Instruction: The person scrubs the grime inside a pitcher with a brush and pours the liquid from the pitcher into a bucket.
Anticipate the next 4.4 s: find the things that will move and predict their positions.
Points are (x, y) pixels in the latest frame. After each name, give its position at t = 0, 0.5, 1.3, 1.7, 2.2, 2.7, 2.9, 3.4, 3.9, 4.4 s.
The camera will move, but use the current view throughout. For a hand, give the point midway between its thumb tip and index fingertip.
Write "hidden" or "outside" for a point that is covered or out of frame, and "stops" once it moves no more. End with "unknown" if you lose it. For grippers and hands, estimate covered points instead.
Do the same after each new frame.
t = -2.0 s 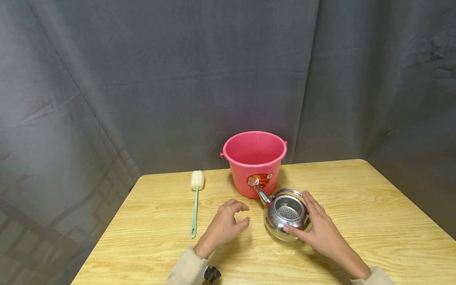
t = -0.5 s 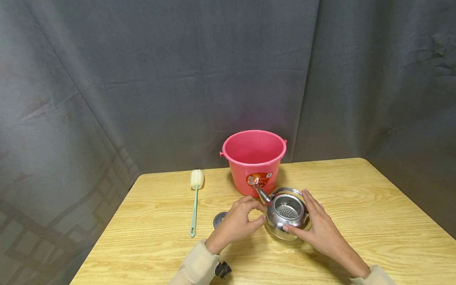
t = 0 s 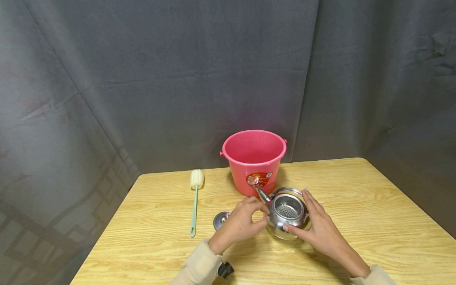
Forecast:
left hand: (271, 219) (274, 220) (283, 220) (288, 222) (293, 222) (296, 221) (297, 221) stops

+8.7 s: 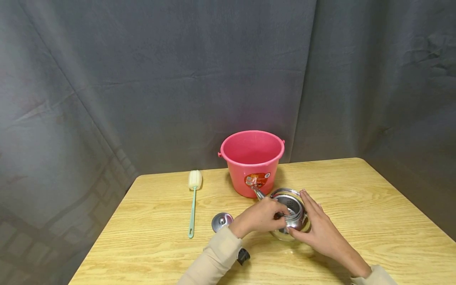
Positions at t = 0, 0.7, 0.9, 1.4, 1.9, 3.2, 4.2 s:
round metal strainer basket: (289, 206) (289, 205) (289, 203) (288, 200) (287, 199) (267, 196) (257, 202)
left hand: (291, 222) (291, 220) (292, 218) (294, 215) (293, 214) (275, 213) (265, 218)

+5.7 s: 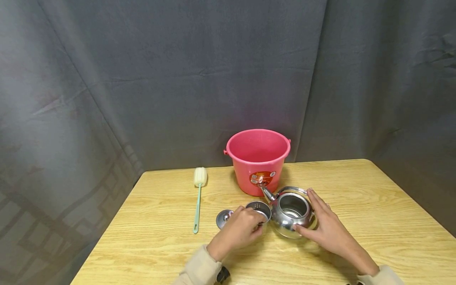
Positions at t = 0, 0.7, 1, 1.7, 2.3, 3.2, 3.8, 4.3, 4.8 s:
round metal strainer basket: (259, 211) (260, 214) (260, 215) (259, 216) (259, 217) (258, 218) stops
left hand: (266, 229) (266, 232) (265, 234) (264, 235) (264, 235) (265, 234) (213, 211) (199, 214) (197, 214)

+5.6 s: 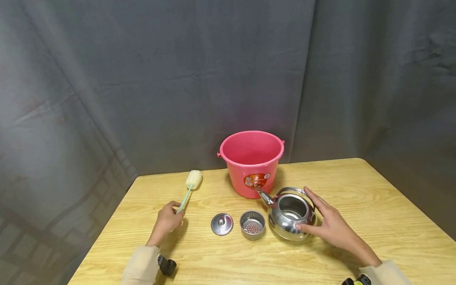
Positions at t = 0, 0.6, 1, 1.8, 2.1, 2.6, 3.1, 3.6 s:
sponge brush with green handle: (187, 196) (188, 195) (182, 192) (180, 197) (186, 197) (200, 202) (216, 205) (231, 205)
left hand: (182, 211) (180, 209) (173, 207) (167, 216) (171, 216) (184, 220) (200, 222) (214, 219)

